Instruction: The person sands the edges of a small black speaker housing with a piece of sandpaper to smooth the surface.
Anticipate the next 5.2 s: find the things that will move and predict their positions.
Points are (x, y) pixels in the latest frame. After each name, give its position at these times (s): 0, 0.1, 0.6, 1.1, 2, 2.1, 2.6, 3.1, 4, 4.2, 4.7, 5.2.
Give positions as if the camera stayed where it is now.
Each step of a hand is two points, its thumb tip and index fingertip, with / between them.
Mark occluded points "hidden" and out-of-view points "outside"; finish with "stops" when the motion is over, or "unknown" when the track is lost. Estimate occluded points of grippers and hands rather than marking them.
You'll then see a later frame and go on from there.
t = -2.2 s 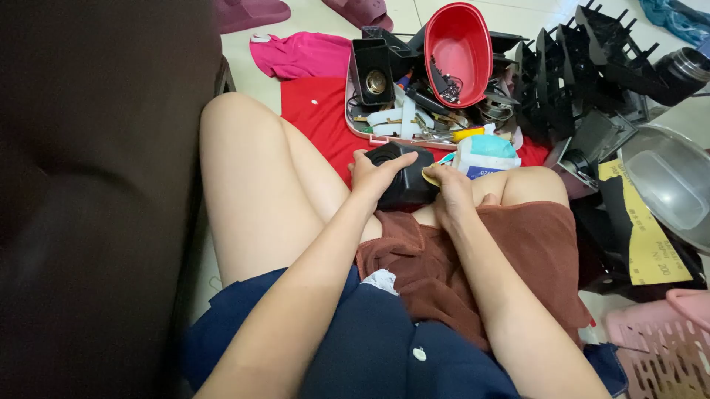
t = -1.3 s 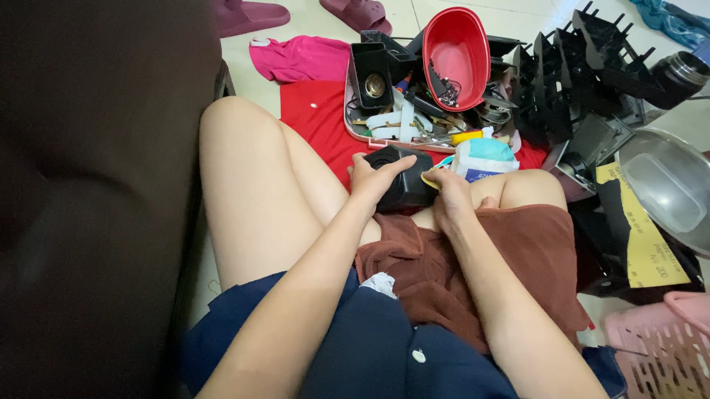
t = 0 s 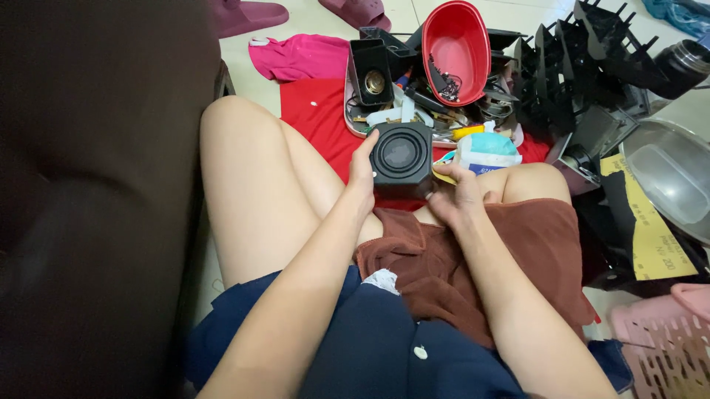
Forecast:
small black cube speaker housing: (401, 160) (401, 160) (403, 161) (400, 153) (393, 168) (390, 169) (360, 140) (371, 123) (385, 176) stops
small folded piece of yellow sandpaper: (444, 176) (444, 176) (444, 174) (450, 162) (435, 178) (432, 180) (409, 159) (417, 152) (393, 191) (388, 189) (382, 203) (382, 177)
left hand: (381, 126)/(384, 139) (386, 126)/(382, 143) (388, 127)/(389, 144) (383, 128)/(387, 163) (301, 117)/(291, 113) (304, 112)/(295, 107) (391, 132)/(365, 121) (390, 109)/(369, 127) (383, 180)/(357, 175) (375, 220)/(358, 171) (374, 219)/(366, 151) (371, 217)/(365, 162)
right hand: (435, 169)/(438, 163) (435, 167)/(438, 161) (437, 160)/(435, 160) (447, 148)/(444, 145) (431, 163)/(432, 161) (428, 164)/(429, 163) (403, 142)/(395, 138) (408, 137)/(406, 131) (383, 186)/(389, 191) (384, 185)/(389, 189) (379, 214)/(382, 212) (380, 184)/(386, 188)

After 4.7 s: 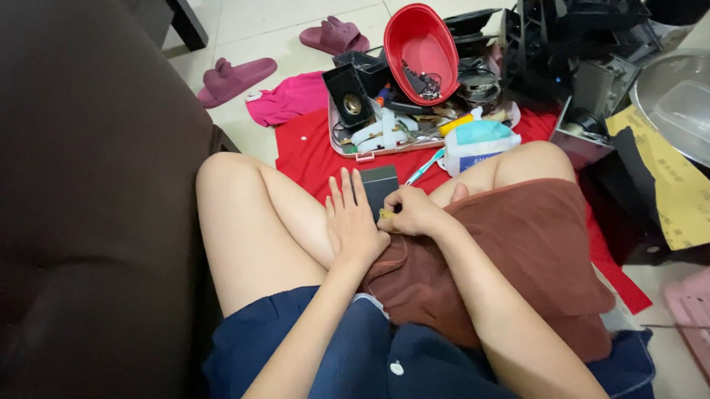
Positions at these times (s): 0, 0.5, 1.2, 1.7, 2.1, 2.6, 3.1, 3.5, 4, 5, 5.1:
small folded piece of yellow sandpaper: (386, 215) (376, 192) (391, 200) (388, 203) (390, 203) (393, 201) (387, 201) (388, 202) (384, 206) (402, 192) (402, 192)
right hand: (385, 226)/(388, 223) (374, 200)/(383, 201) (389, 203)/(399, 205) (390, 207)/(397, 199) (393, 204)/(397, 198) (393, 203)/(399, 198) (386, 205)/(392, 199) (387, 205)/(392, 199) (385, 213)/(389, 207) (401, 195)/(406, 188) (399, 195)/(405, 188)

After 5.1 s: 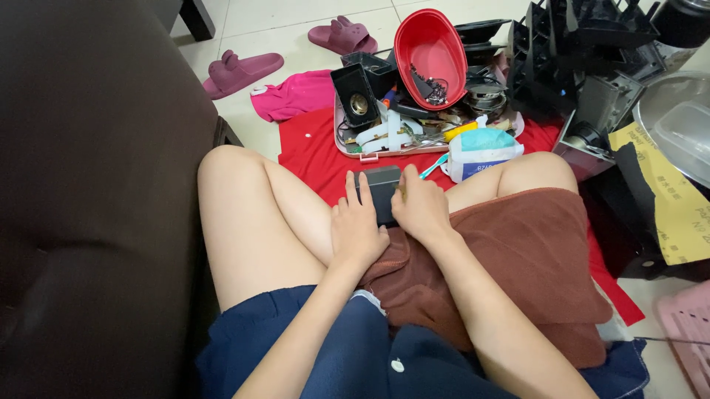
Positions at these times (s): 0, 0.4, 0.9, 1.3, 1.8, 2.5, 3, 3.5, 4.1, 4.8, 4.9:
small folded piece of yellow sandpaper: (402, 190) (407, 185) (399, 194) (399, 194) (394, 196) (398, 191) (397, 192) (398, 192) (399, 192) (386, 199) (398, 191)
right hand: (399, 192)/(405, 186) (403, 186)/(410, 179) (398, 195)/(404, 189) (399, 196)/(404, 190) (393, 199)/(398, 193) (395, 192)/(401, 186) (395, 193)/(401, 188) (395, 192)/(400, 186) (397, 195)/(402, 188) (386, 203)/(390, 197) (397, 194)/(401, 188)

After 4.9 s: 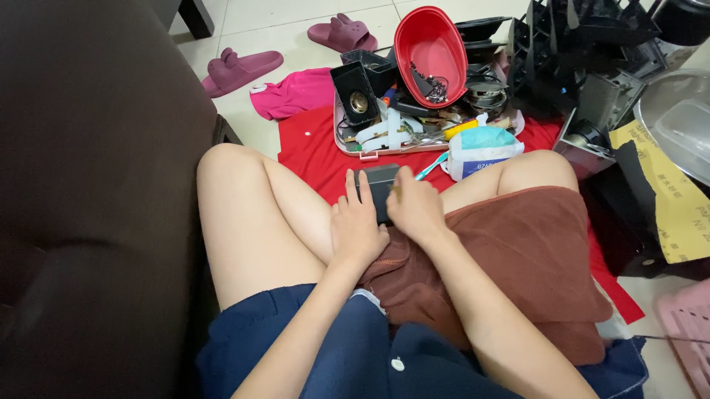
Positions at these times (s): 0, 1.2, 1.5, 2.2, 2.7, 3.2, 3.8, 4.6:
small folded piece of yellow sandpaper: (397, 190) (390, 196) (404, 186) (389, 196) (393, 194) (384, 199) (397, 190) (398, 191)
right hand: (396, 192)/(400, 186) (388, 199)/(394, 193) (401, 189)/(407, 183) (388, 197)/(392, 192) (391, 197)/(395, 190) (384, 203)/(389, 196) (395, 192)/(401, 186) (396, 191)/(401, 185)

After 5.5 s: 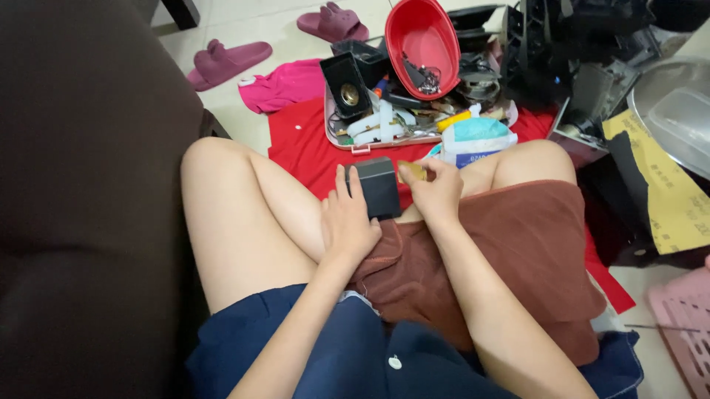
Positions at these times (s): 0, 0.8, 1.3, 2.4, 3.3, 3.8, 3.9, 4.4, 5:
small black cube speaker housing: (375, 188) (345, 199) (357, 194) (361, 199) (360, 162) (391, 158) (387, 153) (369, 167) (352, 175)
small folded piece of yellow sandpaper: (413, 172) (355, 183) (367, 172) (371, 175) (394, 126) (424, 131) (417, 127) (395, 134) (379, 143)
left hand: (372, 224)/(350, 170) (333, 181)/(322, 176) (344, 182)/(336, 169) (218, 156)/(210, 142) (260, 168)/(268, 152) (350, 148)/(355, 163) (345, 150)/(353, 169) (336, 161)/(356, 168) (329, 167)/(338, 179)
right hand: (403, 171)/(411, 168) (350, 187)/(364, 163) (366, 172)/(379, 164) (371, 177)/(373, 178) (393, 116)/(376, 133) (428, 126)/(416, 134) (420, 120)/(408, 128) (394, 127)/(381, 142) (366, 151)/(362, 159)

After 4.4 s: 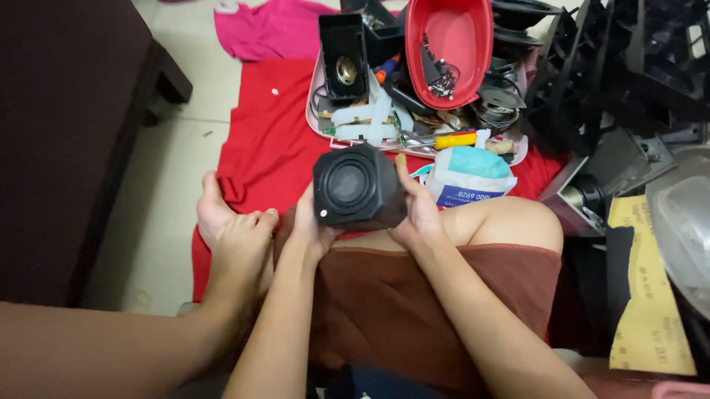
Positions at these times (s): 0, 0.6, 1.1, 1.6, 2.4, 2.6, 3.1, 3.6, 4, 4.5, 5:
small black cube speaker housing: (357, 188) (335, 183) (330, 186) (333, 189) (330, 187) (328, 187) (322, 186) (322, 186) (323, 185) (332, 182) (334, 182)
small folded piece of yellow sandpaper: (401, 163) (379, 164) (362, 164) (369, 166) (367, 165) (364, 165) (365, 176) (364, 174) (364, 171) (370, 179) (371, 180)
left hand: (320, 169)/(343, 178) (312, 166)/(319, 178) (303, 179)/(313, 183) (310, 186)/(315, 187) (301, 181)/(309, 186) (297, 183)/(300, 187) (295, 174)/(283, 176) (296, 176)/(269, 171) (301, 168)/(260, 149) (304, 176)/(309, 183) (306, 179)/(313, 186)
right hand: (402, 156)/(381, 164) (360, 162)/(353, 169) (361, 161)/(352, 171) (371, 167)/(362, 173) (366, 173)/(374, 176) (363, 170)/(371, 172) (355, 175)/(365, 176) (358, 178)/(374, 179) (358, 176)/(366, 171) (357, 163)/(368, 168) (359, 164)/(369, 169)

